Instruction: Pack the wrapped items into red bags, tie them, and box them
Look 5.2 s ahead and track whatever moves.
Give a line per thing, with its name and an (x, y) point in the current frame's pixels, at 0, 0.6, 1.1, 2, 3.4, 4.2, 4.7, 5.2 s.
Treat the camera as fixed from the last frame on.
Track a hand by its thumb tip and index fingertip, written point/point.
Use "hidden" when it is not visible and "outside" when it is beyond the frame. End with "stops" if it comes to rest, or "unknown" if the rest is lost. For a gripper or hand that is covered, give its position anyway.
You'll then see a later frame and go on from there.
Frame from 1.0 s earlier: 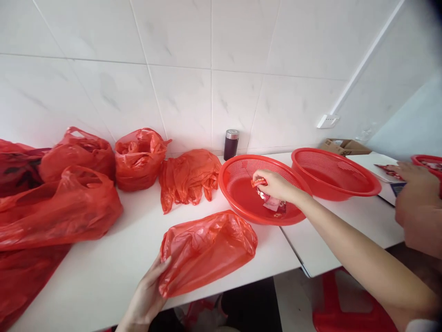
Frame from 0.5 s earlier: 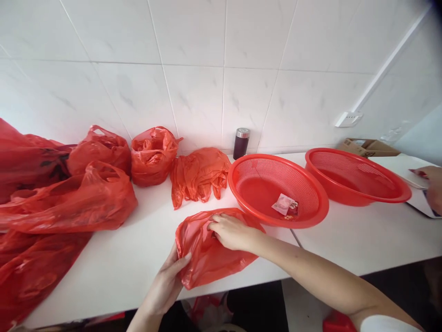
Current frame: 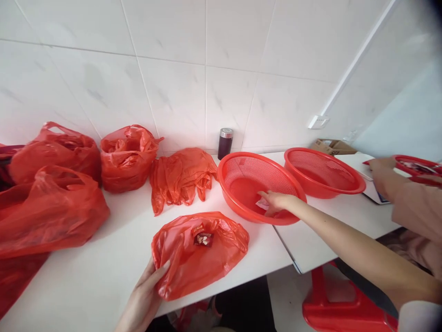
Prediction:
red plastic bag: (199, 254) (200, 252) (200, 253) (201, 253) hidden hidden hidden (186, 259)
stuffed red plastic bag: (54, 214) (54, 214) (54, 214) (54, 214) (14, 217) outside (47, 126) (47, 126)
pink and red wrapped packets: (265, 203) (249, 185) (187, 249) (187, 249) hidden hidden hidden (173, 268)
small red wrapped packet: hidden (272, 214) (272, 214) (272, 214) hidden hidden hidden (197, 248)
left hand: (169, 259)/(167, 241) (172, 259)/(166, 239) (168, 256)/(167, 238) (163, 257)/(163, 241) (97, 218)/(52, 212) outside (102, 197)/(94, 189) (120, 270)/(118, 268)
right hand: (266, 215)/(259, 195) (245, 195)/(238, 185) (235, 199)/(230, 189) (214, 219)/(212, 215) unknown

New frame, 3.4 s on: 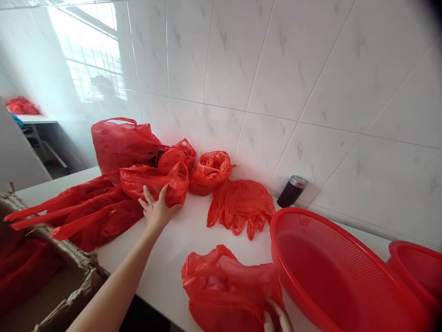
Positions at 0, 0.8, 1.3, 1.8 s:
stuffed red plastic bag: (157, 183) (180, 133) (194, 144) (194, 144)
left hand: (180, 203)/(166, 187) (165, 145)/(159, 137) (191, 192)/(189, 184) (191, 253)/(188, 250)

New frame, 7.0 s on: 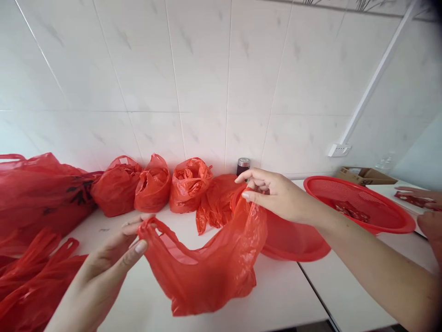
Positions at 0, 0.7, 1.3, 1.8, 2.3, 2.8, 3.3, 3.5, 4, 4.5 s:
red plastic bag: (211, 272) (217, 245) (212, 246) (211, 265) (195, 276) (196, 281) (199, 276) (198, 276) (196, 276) (192, 287)
left hand: (145, 238)/(149, 225) (205, 198)/(190, 215) (211, 225)/(209, 226) (200, 225)/(212, 214) (142, 267)/(152, 275) (182, 261)/(184, 257) (177, 255)/(181, 248) (177, 255)/(179, 239) (175, 257)/(169, 238) (177, 261)/(177, 252)
right hand: (245, 193)/(236, 185) (209, 196)/(198, 191) (213, 202)/(202, 196) (207, 219)/(202, 224) (233, 226)/(246, 237) (207, 267)/(204, 253) (226, 263)/(211, 257) (225, 263)/(211, 259) (219, 269)/(207, 244) (204, 252)/(198, 245)

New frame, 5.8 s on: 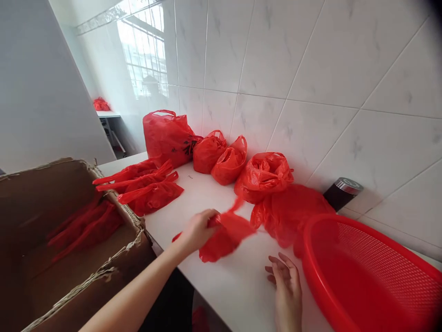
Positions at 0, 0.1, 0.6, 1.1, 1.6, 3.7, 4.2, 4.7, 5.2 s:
red plastic bag: (222, 236) (212, 214) (176, 203) (163, 207) (192, 190) stops
red plastic colander basket: (376, 281) (376, 281) (376, 281) (376, 281) (376, 281) (376, 281) (376, 281) (376, 281) outside
left hand: (217, 228)/(222, 225) (208, 215)/(209, 213) (175, 191)/(173, 176) (187, 224)/(186, 221) (190, 229)/(185, 216) unknown
right hand: (275, 261)/(277, 255) (271, 261)/(272, 255) (266, 263)/(266, 258) (263, 263)/(261, 260) (263, 263)/(261, 260) (258, 273)/(256, 265) outside unknown

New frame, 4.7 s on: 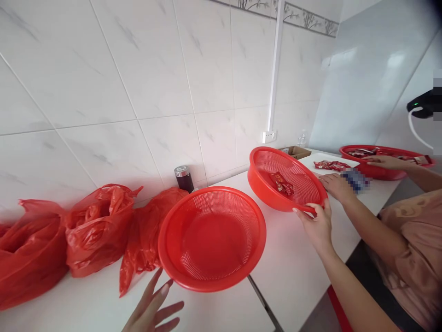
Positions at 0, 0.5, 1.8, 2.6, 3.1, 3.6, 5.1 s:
red plastic colander basket: (212, 238) (233, 212) (279, 187) stops
red plastic colander basket: (287, 181) (284, 177) (235, 223) stops
red plastic bag: hidden hidden hidden (152, 234) (131, 276) outside outside
bunch of red wrapped packets: (282, 184) (292, 188) (252, 227) stops
left hand: (165, 280)/(161, 270) (217, 246)/(208, 231) (151, 273)/(142, 255) (154, 274)/(153, 258) (116, 328)/(118, 308) outside outside
right hand: (296, 208)/(304, 205) (303, 216)/(308, 209) (169, 284)/(167, 274) (150, 252)/(146, 245) outside (157, 314)/(155, 287) outside

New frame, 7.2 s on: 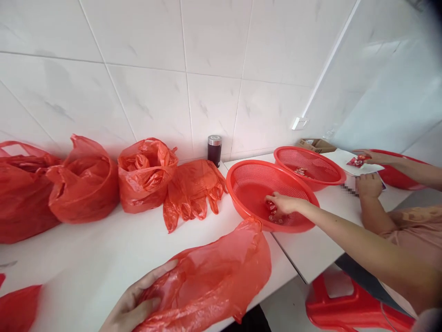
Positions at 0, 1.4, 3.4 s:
red plastic bag: (211, 281) (190, 304) hidden
bunch of red wrapped packets: (278, 213) (207, 282) (207, 282)
left hand: (166, 290)/(177, 261) (149, 320)/(145, 269) unknown
right hand: (275, 221)/(266, 205) (258, 210)/(252, 194) (264, 254)/(248, 237)

